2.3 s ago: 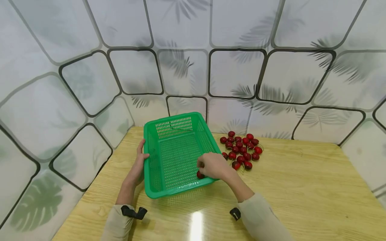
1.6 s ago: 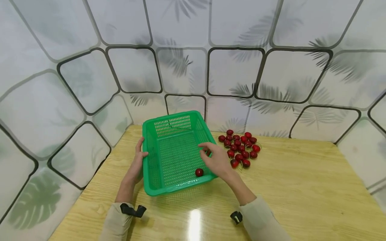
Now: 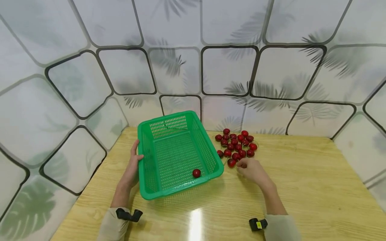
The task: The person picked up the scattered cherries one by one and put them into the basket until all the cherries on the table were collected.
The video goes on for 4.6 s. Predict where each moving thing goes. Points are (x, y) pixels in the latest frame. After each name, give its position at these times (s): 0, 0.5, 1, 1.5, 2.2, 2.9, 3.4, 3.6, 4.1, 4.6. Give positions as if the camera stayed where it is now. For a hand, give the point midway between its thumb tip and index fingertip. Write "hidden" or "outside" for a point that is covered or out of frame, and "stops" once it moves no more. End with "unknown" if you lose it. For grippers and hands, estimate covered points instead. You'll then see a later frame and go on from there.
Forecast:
dark red cherry: (236, 157) (236, 157) (235, 157) (237, 152) (226, 138) (195, 149) (191, 162) (191, 163) (186, 173) (187, 171)
right hand: (236, 168) (236, 165) (237, 161) (237, 155) (229, 148) (199, 162) (192, 170) (190, 169) (191, 175) (188, 173)

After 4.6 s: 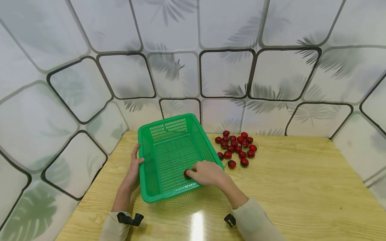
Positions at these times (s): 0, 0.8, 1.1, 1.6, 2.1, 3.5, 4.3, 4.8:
right hand: (189, 175) (190, 167) (190, 164) (200, 154) (223, 146) (232, 169) (240, 167) (237, 164)

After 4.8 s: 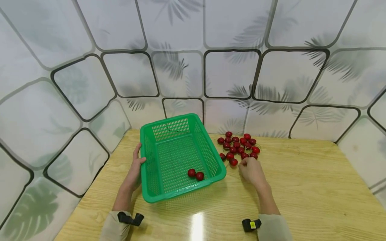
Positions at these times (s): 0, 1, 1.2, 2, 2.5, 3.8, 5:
red cherry: (233, 162) (210, 157) (207, 158) (197, 164) (199, 169) hidden (204, 170)
right hand: (240, 166) (217, 162) (214, 162) (203, 164) (203, 165) (199, 160) (220, 147)

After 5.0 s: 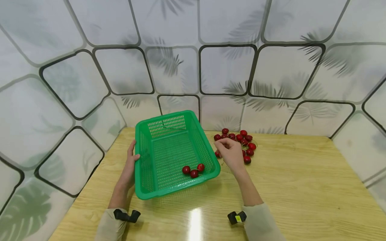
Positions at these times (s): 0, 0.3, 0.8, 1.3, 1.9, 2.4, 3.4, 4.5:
red cherry: (226, 153) (226, 153) (226, 153) (226, 153) (226, 153) (226, 154) (221, 143) (200, 146)
right hand: (216, 144) (238, 149) (255, 158) (255, 160) (220, 163) (224, 164) (225, 152) (204, 158)

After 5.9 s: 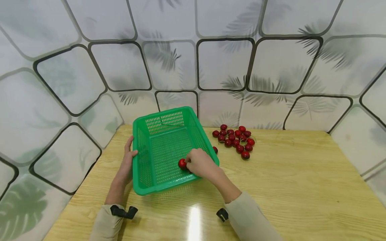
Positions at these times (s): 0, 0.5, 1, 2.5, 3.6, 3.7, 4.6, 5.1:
red cherry: (182, 163) (181, 160) (182, 171) (186, 170) stops
right hand: (187, 165) (190, 167) (188, 171) (185, 158) (212, 144) (209, 144) (214, 146) (217, 152)

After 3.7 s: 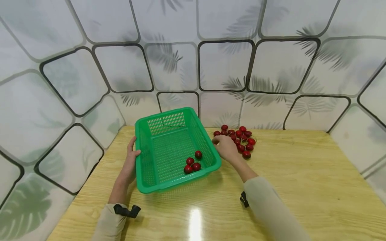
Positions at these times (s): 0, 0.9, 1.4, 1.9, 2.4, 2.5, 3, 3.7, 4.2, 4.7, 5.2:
red cherry: hidden hidden hidden hidden (232, 150) (232, 149) (229, 143) (203, 141) (181, 163) (184, 174) (186, 174)
right hand: (211, 144) (215, 146) (218, 151) (226, 147) (233, 145) (233, 144) (230, 138) (205, 139) (181, 159) (186, 167) (187, 171)

